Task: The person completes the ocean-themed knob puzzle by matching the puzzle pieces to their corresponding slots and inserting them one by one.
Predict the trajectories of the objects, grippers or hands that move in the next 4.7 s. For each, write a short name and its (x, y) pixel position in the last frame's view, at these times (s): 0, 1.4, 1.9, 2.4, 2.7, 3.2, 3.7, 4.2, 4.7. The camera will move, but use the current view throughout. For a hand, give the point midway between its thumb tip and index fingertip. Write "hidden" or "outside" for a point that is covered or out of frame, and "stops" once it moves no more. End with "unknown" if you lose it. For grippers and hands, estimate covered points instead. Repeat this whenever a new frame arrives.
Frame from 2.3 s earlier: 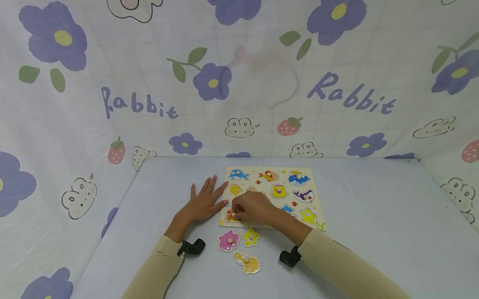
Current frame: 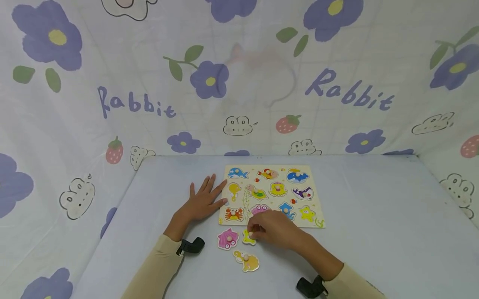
yellow starfish puzzle piece: (249, 237) (252, 239) (254, 236) (273, 222) (287, 217) (299, 214) (305, 214) stops
right hand: (253, 228) (256, 232) (257, 228) (275, 217) (287, 213) (298, 210) (303, 207) stops

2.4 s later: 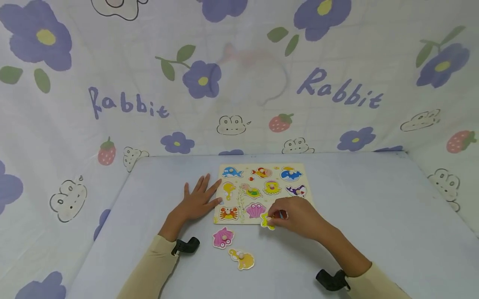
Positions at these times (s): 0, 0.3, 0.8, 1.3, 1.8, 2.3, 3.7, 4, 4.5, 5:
yellow starfish puzzle piece: (268, 220) (281, 214) (293, 212) (299, 211) (300, 210) (300, 212) hidden hidden (301, 211) (301, 211)
right hand: (270, 215) (282, 211) (292, 207) (297, 205) (300, 205) (299, 206) (286, 212) (276, 221) (251, 246) (234, 254)

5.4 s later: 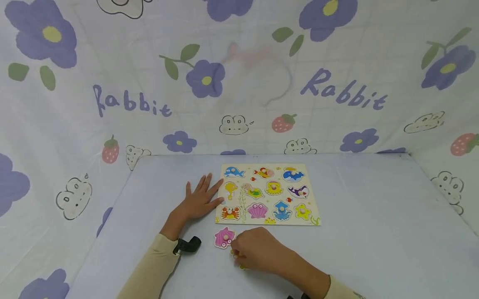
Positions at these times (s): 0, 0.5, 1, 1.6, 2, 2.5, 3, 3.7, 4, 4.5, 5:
orange seahorse puzzle piece: (239, 261) (242, 259) (241, 255) (242, 254) (241, 252) (239, 243) (241, 230) (235, 198) (232, 191) stops
right hand: (241, 252) (246, 249) (247, 244) (248, 244) (247, 241) (244, 233) (246, 222) (241, 194) (237, 186) stops

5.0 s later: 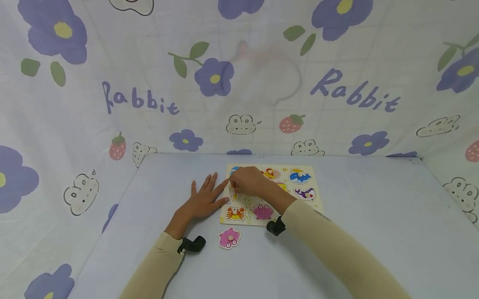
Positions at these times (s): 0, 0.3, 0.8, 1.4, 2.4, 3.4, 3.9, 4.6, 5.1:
pink shell puzzle piece: (230, 238) (230, 238) (230, 238) (230, 238) (227, 239) (229, 239) (230, 243) (235, 245) (236, 248)
right hand: (239, 186) (238, 186) (238, 187) (238, 192) (230, 237) (234, 233) (236, 234) (237, 238) (237, 240)

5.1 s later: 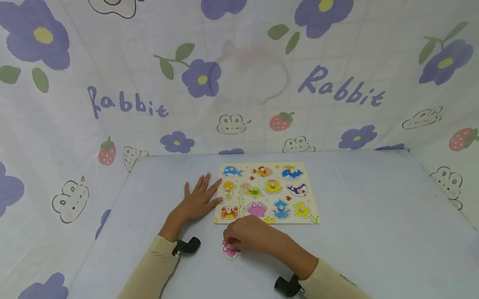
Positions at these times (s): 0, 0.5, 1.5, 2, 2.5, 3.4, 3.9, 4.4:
pink shell puzzle piece: (231, 248) (232, 248) (233, 242) (249, 218) (257, 210) stops
right hand: (232, 239) (234, 239) (236, 233) (251, 213) (260, 205) stops

